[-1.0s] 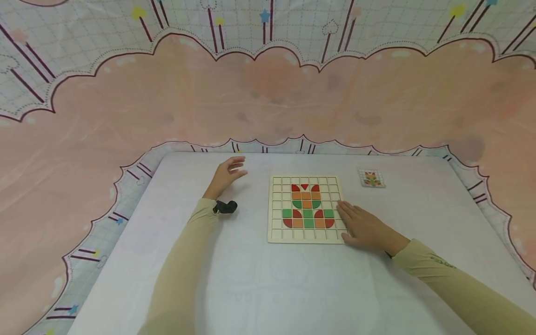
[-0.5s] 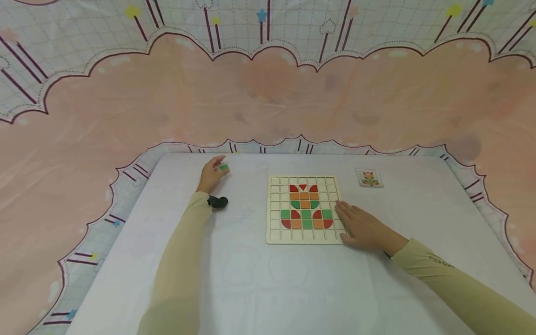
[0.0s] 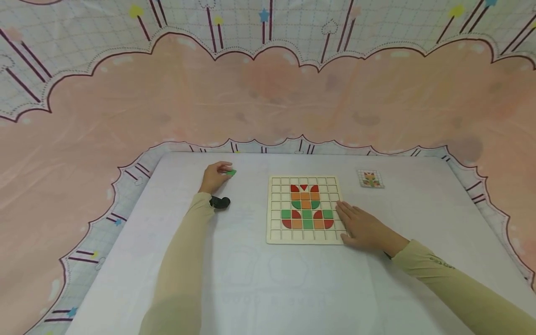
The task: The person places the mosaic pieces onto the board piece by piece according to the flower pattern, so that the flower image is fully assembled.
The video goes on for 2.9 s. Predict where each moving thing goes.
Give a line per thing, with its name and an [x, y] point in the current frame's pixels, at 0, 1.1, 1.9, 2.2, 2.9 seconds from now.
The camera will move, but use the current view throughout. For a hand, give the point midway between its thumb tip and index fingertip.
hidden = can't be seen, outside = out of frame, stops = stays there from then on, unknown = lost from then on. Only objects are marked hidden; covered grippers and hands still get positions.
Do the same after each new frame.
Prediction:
green square mosaic tile: [231, 173] [233, 176] [258, 189] [277, 201] [306, 227]
left hand: [226, 170] [228, 176] [253, 190] [272, 203] [301, 229]

